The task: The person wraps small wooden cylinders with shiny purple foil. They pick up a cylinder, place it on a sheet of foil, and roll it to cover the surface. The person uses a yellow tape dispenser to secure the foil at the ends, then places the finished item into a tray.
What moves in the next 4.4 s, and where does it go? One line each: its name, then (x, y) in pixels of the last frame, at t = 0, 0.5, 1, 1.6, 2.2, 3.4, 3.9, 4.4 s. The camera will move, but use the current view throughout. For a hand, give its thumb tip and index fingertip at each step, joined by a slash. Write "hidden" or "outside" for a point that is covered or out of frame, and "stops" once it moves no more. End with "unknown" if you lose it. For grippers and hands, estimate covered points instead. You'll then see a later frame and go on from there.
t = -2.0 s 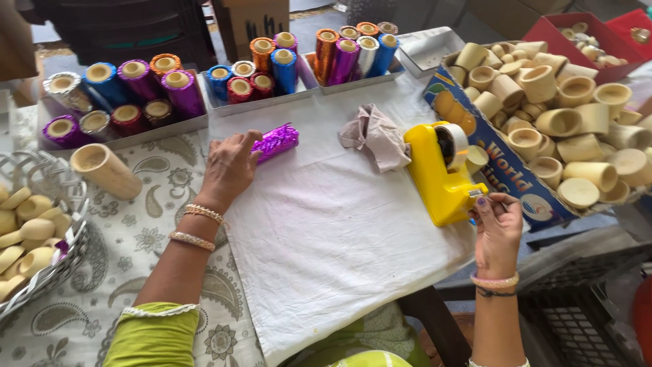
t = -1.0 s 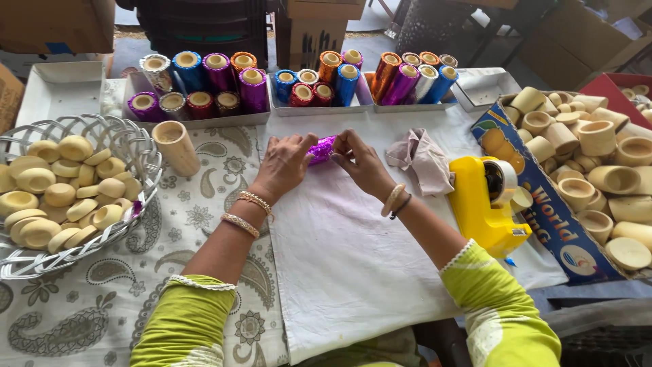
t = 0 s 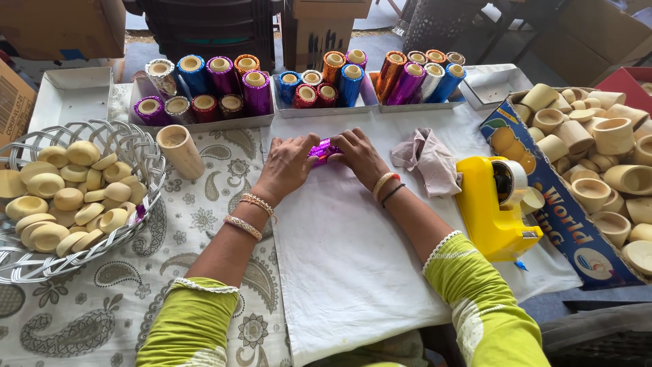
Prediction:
purple foil-wrapped wooden cylinder: (321, 152) (326, 148) (326, 149) (326, 156) (326, 162) (330, 164) stops
left hand: (314, 159)/(315, 142) (315, 155)/(312, 138) (327, 166)/(319, 127) (328, 158)/(329, 144) (321, 159)/(320, 146) (325, 181)/(327, 157) (329, 159)/(328, 148) (335, 172)/(329, 159)
right hand: (329, 157)/(332, 143) (340, 157)/(354, 134) (332, 154)/(342, 126) (336, 156)/(338, 140) (331, 158)/(336, 149) stops

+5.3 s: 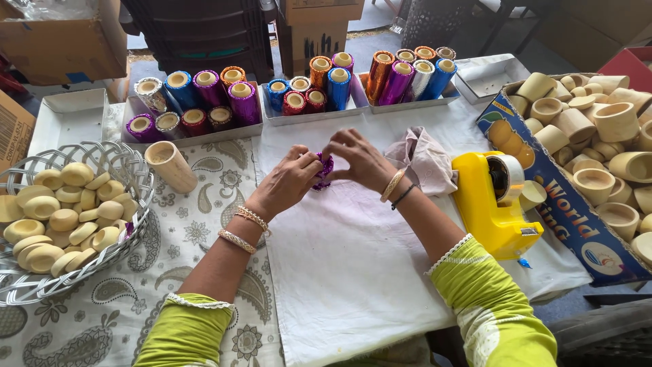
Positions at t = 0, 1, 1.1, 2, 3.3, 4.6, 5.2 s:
purple foil-wrapped wooden cylinder: (322, 170) (325, 167) (324, 168) (321, 158) (323, 161) (325, 158) (319, 144)
left hand: (319, 177)/(322, 166) (318, 179)/(324, 163) (319, 176)/(325, 164) (313, 172)/(324, 155) (323, 165)/(325, 153) (324, 165)/(321, 147) (312, 142)/(305, 139)
right hand: (326, 180)/(325, 157) (331, 172)/(326, 161) (333, 173)/(330, 161) (321, 147)/(321, 142) (319, 148)/(321, 143) (331, 163)/(324, 146) (333, 143)/(325, 123)

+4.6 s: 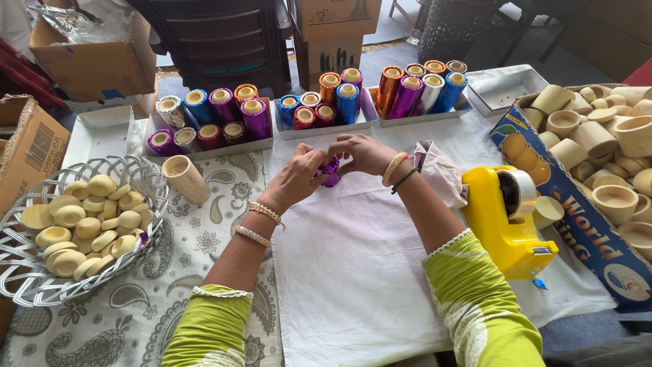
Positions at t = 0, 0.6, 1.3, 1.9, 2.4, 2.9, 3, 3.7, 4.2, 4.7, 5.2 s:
purple foil-wrapped wooden cylinder: (329, 170) (323, 157) (330, 153) (320, 158) (319, 157) (317, 158) (320, 159) stops
left hand: (328, 177)/(325, 160) (317, 155)/(310, 152) (317, 165)/(310, 147) (328, 176)/(319, 157) (329, 176)/(320, 154) (329, 176)/(320, 153) (330, 175)/(320, 152) (327, 168)/(322, 150) (323, 159)/(321, 155) (325, 156)/(319, 150) (325, 157)/(315, 151)
right hand: (335, 175)/(328, 159) (337, 156)/(330, 136) (331, 166)/(323, 138) (330, 161)/(323, 138) (320, 164)/(327, 151) (309, 164)/(325, 149) (312, 156)/(324, 145) (330, 164)/(321, 132) (322, 158)/(324, 140) (325, 153)/(326, 137) (329, 149)/(329, 139)

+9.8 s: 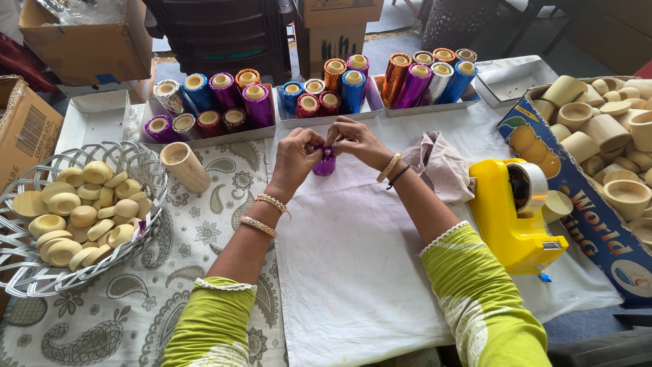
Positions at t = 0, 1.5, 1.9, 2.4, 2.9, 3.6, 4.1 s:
left hand: (322, 149)/(323, 142) (325, 163)/(327, 143) (321, 162)/(325, 149) (320, 160)/(329, 147) (321, 158)/(329, 148) (323, 162)/(323, 143) (326, 163)/(325, 144)

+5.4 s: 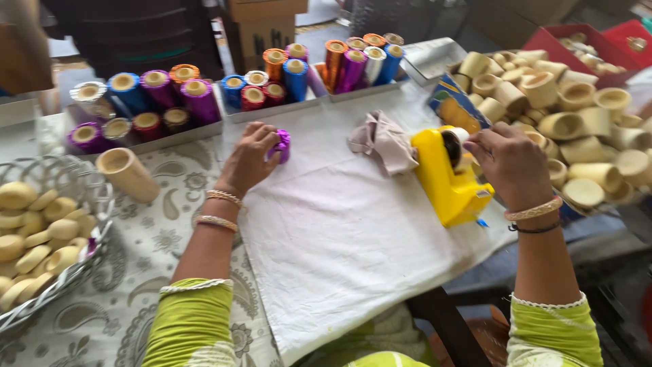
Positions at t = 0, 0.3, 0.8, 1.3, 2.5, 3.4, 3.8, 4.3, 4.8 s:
purple foil-wrapped wooden cylinder: (279, 146) (280, 147) (281, 148) (281, 147) (282, 148) (282, 151) (284, 148) (282, 145) (268, 137)
piece of clear tape: hidden (477, 170) (473, 171) (477, 172) (443, 221) (284, 136) hidden hidden hidden
left hand: (278, 153)/(280, 138) (279, 154)/(281, 137) (280, 155)/(283, 138) (279, 155)/(282, 139) (283, 154)/(281, 141) (281, 154)/(284, 141) (285, 157)/(281, 137) (280, 154)/(277, 140) (254, 128)/(257, 122)
right hand: (464, 147)/(471, 145) (484, 174)/(492, 174) (480, 177)/(485, 178) (492, 181)/(490, 180) (446, 221)/(451, 218) (282, 134)/(289, 134) (282, 138)/(293, 130) (285, 132)/(290, 131) (300, 113)/(291, 127)

